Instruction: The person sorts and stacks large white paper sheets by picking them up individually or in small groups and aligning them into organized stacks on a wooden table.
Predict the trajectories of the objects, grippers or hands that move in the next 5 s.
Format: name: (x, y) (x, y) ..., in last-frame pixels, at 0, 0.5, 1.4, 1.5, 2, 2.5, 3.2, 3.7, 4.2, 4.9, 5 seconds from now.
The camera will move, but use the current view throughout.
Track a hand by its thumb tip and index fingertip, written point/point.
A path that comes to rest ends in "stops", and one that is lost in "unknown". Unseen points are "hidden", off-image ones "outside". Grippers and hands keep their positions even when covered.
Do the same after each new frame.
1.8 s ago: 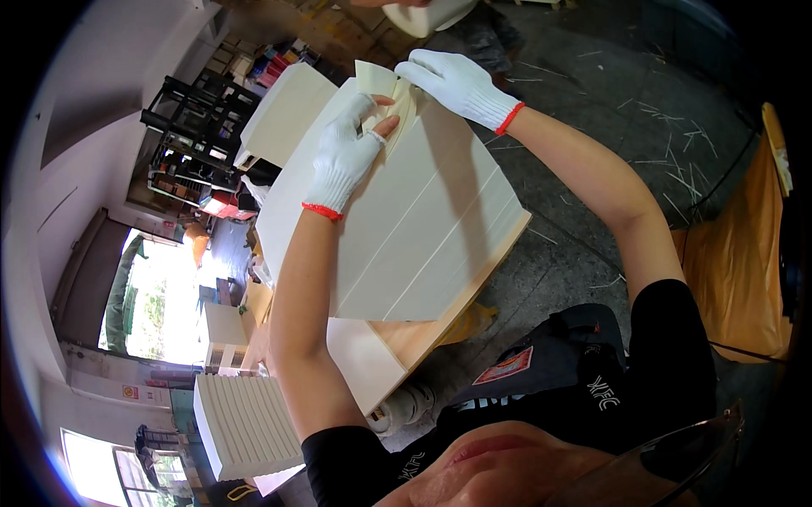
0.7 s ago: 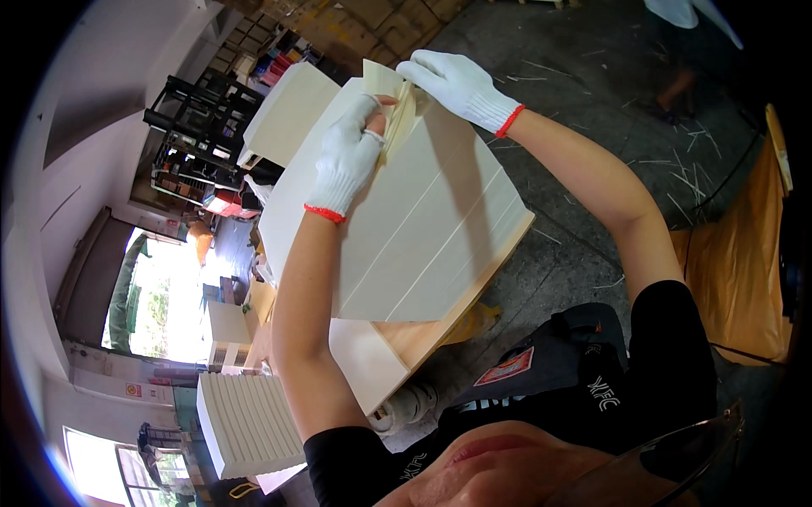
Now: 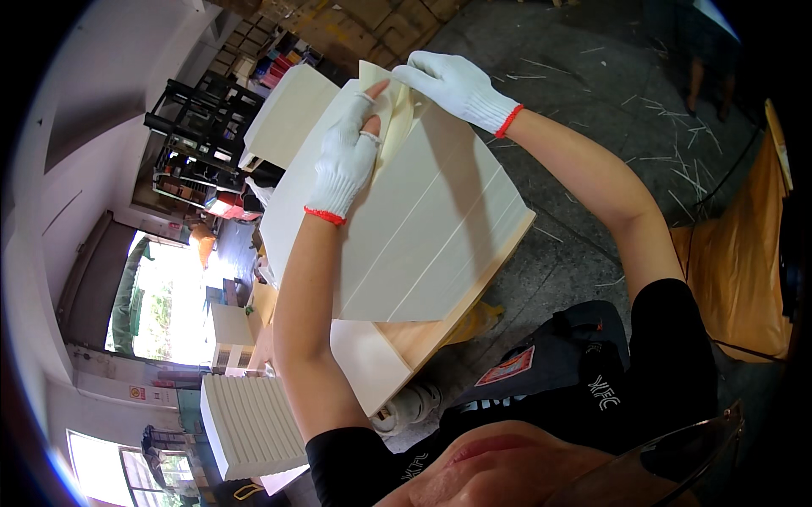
left hand: (383, 120)/(384, 96) (399, 128)/(389, 108) (402, 132)/(391, 109) (399, 131)/(394, 105) (377, 125)/(383, 104) (395, 130)/(386, 104) (391, 127)/(391, 108) (389, 123)/(390, 101) (387, 126)/(392, 107) (395, 126)/(392, 109) (387, 123)/(390, 104)

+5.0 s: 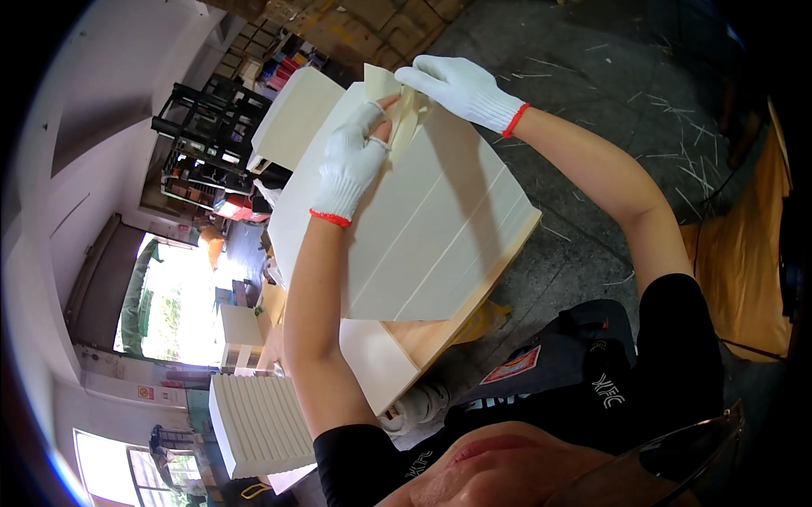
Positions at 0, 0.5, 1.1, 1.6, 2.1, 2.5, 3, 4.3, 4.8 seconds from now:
first batch of white paper sheets: (316, 169) (318, 168) (305, 170) (292, 224) (208, 299) (241, 330) (300, 389) (372, 360) (373, 361)
left hand: (390, 124)/(394, 105) (404, 135)/(394, 112) (386, 143)/(374, 87) (273, 148)/(263, 153) (159, 323)/(160, 308) (205, 351)/(203, 332) (298, 394)/(295, 380) (393, 408)/(376, 395) (395, 406)/(377, 395)
right hand: (407, 78)/(429, 88) (409, 75)/(431, 87) (409, 153)/(398, 116) (413, 185)/(383, 147) (380, 206)/(357, 155) (327, 312)/(300, 286) (365, 366)/(338, 361) (427, 368)/(402, 355) (427, 362)/(404, 343)

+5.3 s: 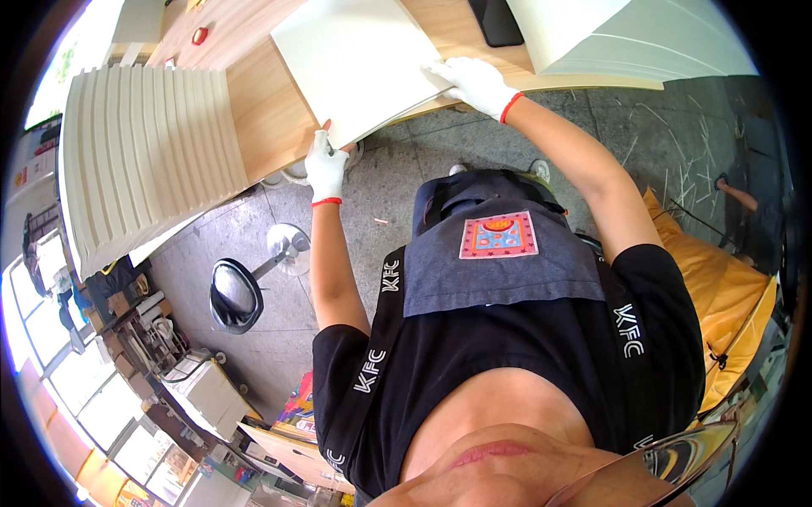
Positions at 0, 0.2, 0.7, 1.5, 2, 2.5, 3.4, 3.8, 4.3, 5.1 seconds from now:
first batch of white paper sheets: (358, 67) (358, 68) (353, 78) (354, 78) (352, 70) (352, 68) (730, 157) stops
left hand: (350, 148)/(328, 124) (349, 146)/(329, 123) (345, 160)/(322, 136) (349, 159)/(327, 138) (349, 161)/(326, 138) (337, 160)/(322, 147) unknown
right hand: (447, 91)/(427, 68) (448, 91)/(427, 69) (446, 106)/(421, 73) (445, 97)/(422, 75) (446, 99)/(426, 78) (445, 111)/(421, 81) unknown

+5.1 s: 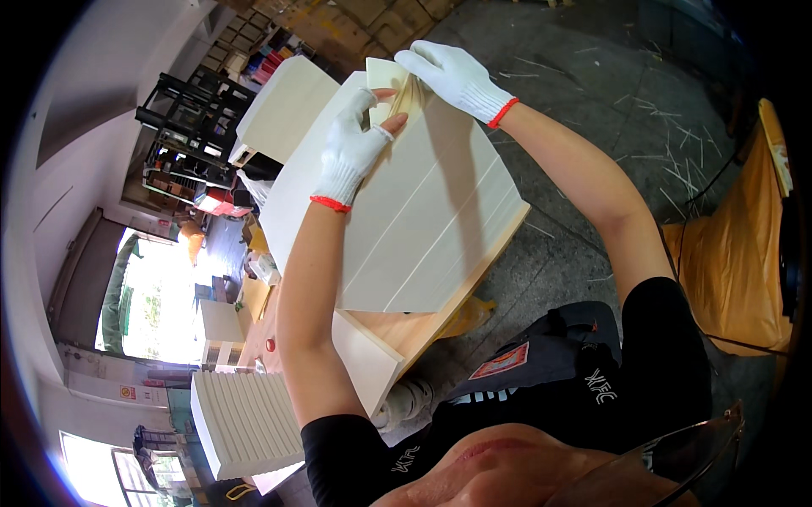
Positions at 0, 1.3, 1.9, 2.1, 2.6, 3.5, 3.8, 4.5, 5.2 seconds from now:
left hand: (400, 116)/(390, 96) (400, 115)/(392, 99) (386, 111)/(390, 98) (400, 119)/(391, 104) (401, 115)/(394, 99) (377, 108)/(391, 94) (404, 116)/(395, 96) (396, 110)/(394, 94) (386, 111)/(391, 94)

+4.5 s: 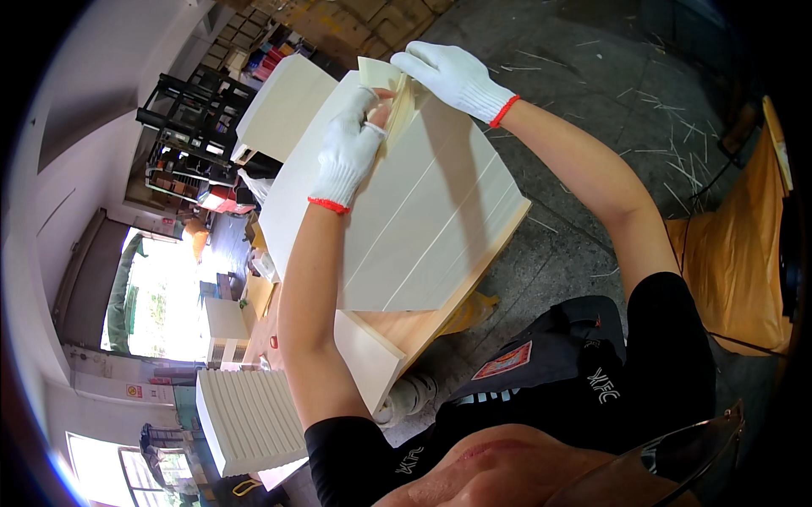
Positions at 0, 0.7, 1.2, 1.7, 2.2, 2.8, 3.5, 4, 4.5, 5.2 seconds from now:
right hand: (401, 63)/(407, 67) (395, 65)/(415, 74) (396, 64)/(411, 73) (396, 66)/(413, 73) (411, 81)/(439, 74) (395, 61)/(411, 70) (396, 60)/(418, 74) (396, 64)/(416, 74) (392, 64)/(419, 76) (398, 67)/(426, 72)

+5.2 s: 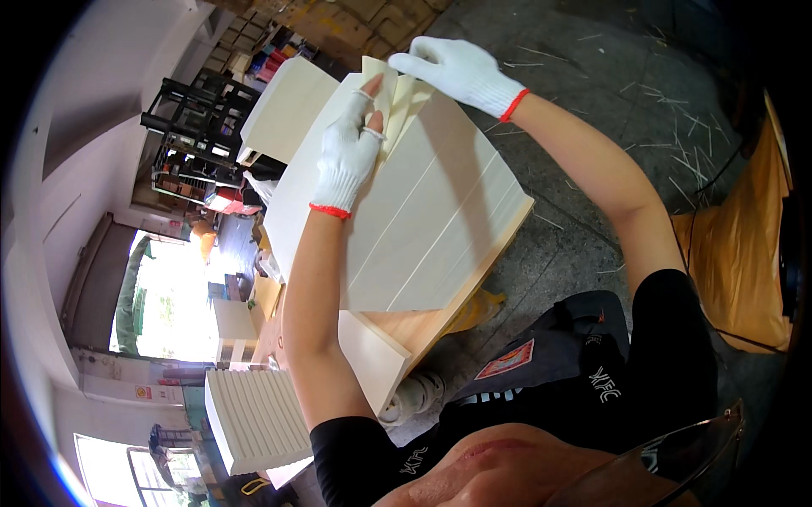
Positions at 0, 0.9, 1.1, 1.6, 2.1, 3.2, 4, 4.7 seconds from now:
left hand: (380, 115)/(380, 91) (398, 125)/(384, 97) (393, 121)/(384, 94) (397, 122)/(385, 101) (383, 115)/(387, 97) (398, 124)/(387, 103) (382, 115)/(388, 100) (390, 118)/(388, 95)
right hand: (396, 69)/(425, 73) (399, 68)/(401, 69) (398, 67)/(408, 75) (400, 68)/(405, 74) (398, 67)/(416, 77) stops

